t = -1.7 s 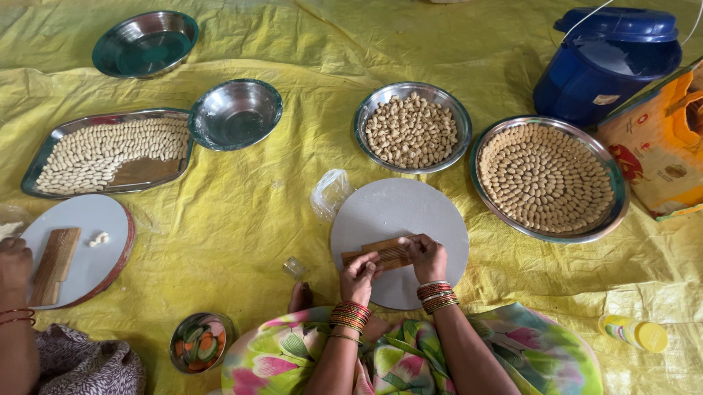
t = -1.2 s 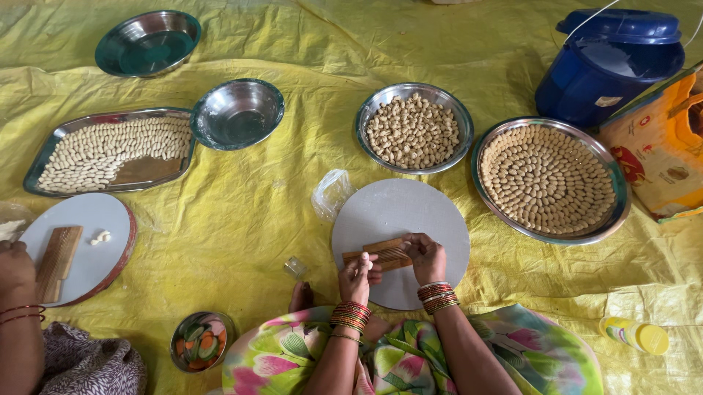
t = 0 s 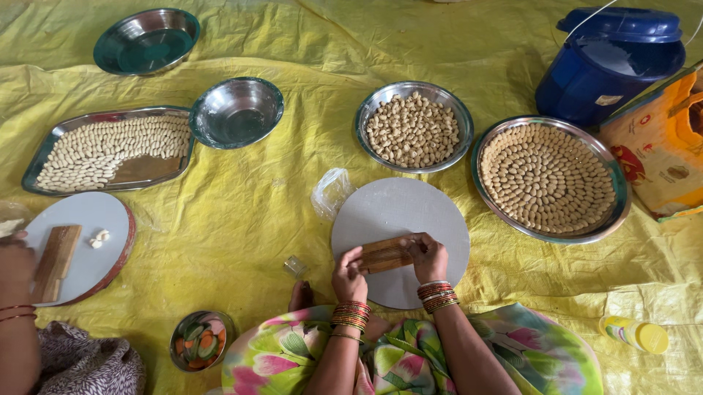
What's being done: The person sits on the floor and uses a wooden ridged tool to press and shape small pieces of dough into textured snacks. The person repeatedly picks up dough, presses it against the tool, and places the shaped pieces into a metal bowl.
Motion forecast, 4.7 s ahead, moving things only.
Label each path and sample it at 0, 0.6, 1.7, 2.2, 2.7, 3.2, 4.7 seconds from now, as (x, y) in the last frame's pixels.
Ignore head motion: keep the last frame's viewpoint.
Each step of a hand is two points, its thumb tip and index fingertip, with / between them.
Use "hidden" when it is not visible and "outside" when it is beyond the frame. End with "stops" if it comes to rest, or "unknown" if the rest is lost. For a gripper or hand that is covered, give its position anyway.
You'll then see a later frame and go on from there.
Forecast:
left hand: (354, 263)/(360, 249) (355, 265)/(339, 262) (360, 254)/(357, 265) (358, 254)/(357, 261) (358, 254)/(358, 266) (358, 254)/(357, 263) (359, 262)/(339, 256)
right hand: (404, 243)/(407, 241) (410, 238)/(408, 239) (385, 253)/(384, 246) (386, 255)/(390, 249) (394, 252)/(397, 246) (400, 249)/(403, 245) (399, 248)/(411, 244)

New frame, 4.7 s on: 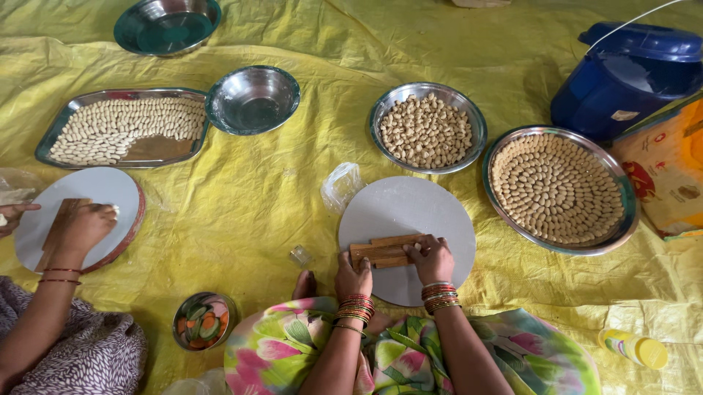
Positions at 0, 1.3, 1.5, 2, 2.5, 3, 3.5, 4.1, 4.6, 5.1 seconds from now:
left hand: (367, 257)/(347, 249) (380, 261)/(370, 234) (383, 257)/(387, 244) (384, 261)/(388, 252) (382, 255)/(386, 250) (382, 258)/(385, 251) (389, 259)/(390, 255) (381, 261)/(383, 248) (394, 258)/(388, 266) (380, 265)/(387, 252)
right hand: (408, 246)/(421, 242) (385, 271)/(381, 256) (390, 266)/(385, 254) (392, 265)/(388, 256) (395, 261)/(393, 252) (398, 257)/(397, 247) (403, 247)/(403, 241) (416, 240)/(417, 235) (405, 243)/(414, 245) (419, 243)/(414, 230)

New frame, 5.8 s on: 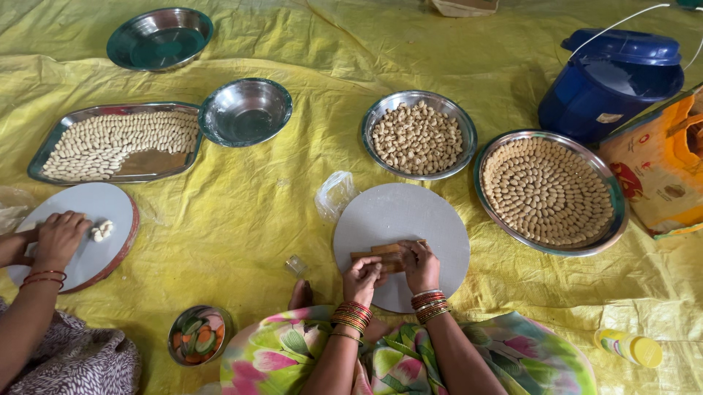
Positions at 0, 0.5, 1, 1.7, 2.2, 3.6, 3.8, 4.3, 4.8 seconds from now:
left hand: (379, 263)/(381, 259) (394, 271)/(391, 272) (387, 288)/(397, 271) (386, 269)/(387, 264) (380, 271)/(383, 267) (384, 263)/(381, 266) (374, 258)/(380, 269) (384, 267)/(382, 260) (375, 275)/(382, 260)

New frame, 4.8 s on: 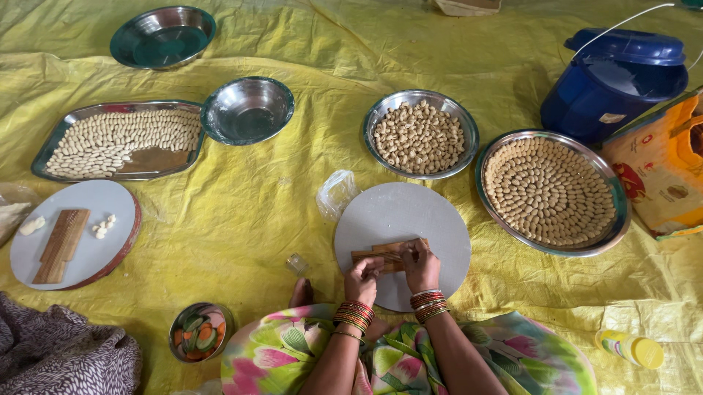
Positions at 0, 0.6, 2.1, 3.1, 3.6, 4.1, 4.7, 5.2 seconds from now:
small dough piece: hidden (376, 258) (385, 261) hidden hidden hidden hidden (399, 251)
left hand: (376, 273)/(382, 259) (376, 259)/(377, 267) (383, 262)/(379, 263) (350, 264)/(352, 252) (351, 264)/(346, 263) (356, 259)/(351, 258) (356, 252)/(353, 254) (352, 250)/(361, 253)
right hand: (402, 247)/(405, 247) (398, 251)/(398, 251) (402, 250)/(404, 247) (407, 248)/(406, 244) (415, 245)/(415, 240) (416, 244)/(414, 241) (420, 240)/(416, 240) (399, 251)/(400, 247)

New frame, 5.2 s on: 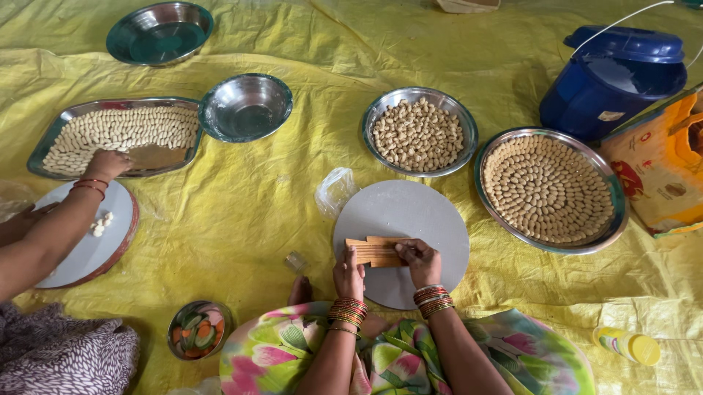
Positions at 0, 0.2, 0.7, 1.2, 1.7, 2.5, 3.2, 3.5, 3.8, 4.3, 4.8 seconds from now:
left hand: (351, 247)/(360, 249) (352, 247)/(362, 251) (355, 247)/(364, 256) (355, 247)/(364, 256) (354, 247)/(363, 253) (353, 248)/(362, 254) (354, 249)/(361, 252) (353, 248)/(361, 251) (351, 249)/(358, 255) (355, 252)/(343, 254) (361, 255)/(339, 248)
right hand: (399, 247)/(400, 244) (390, 252)/(391, 246) (387, 252)/(388, 247) (390, 252)/(393, 247) (395, 251)/(398, 247) (400, 250)/(403, 247) (406, 251)/(407, 246) (407, 250)/(410, 249) (415, 248)/(412, 246) (398, 250)/(410, 249) (402, 248)/(402, 246)

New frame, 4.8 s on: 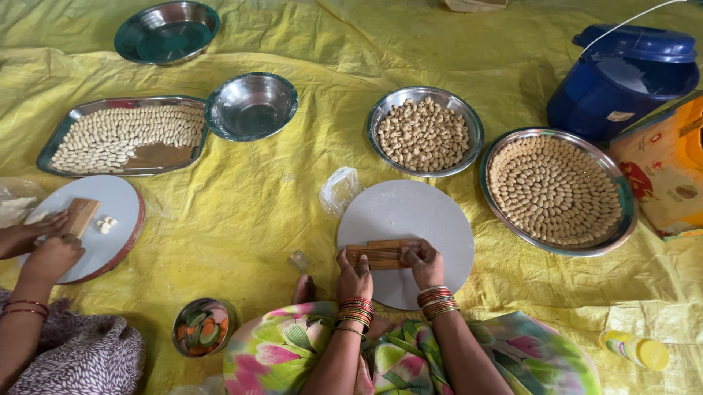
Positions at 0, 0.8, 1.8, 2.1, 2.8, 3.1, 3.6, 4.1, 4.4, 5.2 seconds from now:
left hand: (364, 255)/(342, 247) (367, 255)/(362, 239) (367, 256)/(364, 252) (359, 259)/(342, 247) (377, 251)/(372, 256) (374, 253)/(374, 256) (374, 253)/(372, 260) (378, 254)/(377, 262) (382, 256)/(383, 256) (391, 262)/(388, 260)
right hand: (405, 248)/(404, 246) (435, 236)/(437, 214) (395, 250)/(397, 244) (417, 243)/(413, 240) (383, 261)/(382, 251) (382, 263)/(379, 252) (385, 261)/(380, 252) (391, 254)/(388, 250) (408, 243)/(406, 237) (404, 242)/(402, 242)

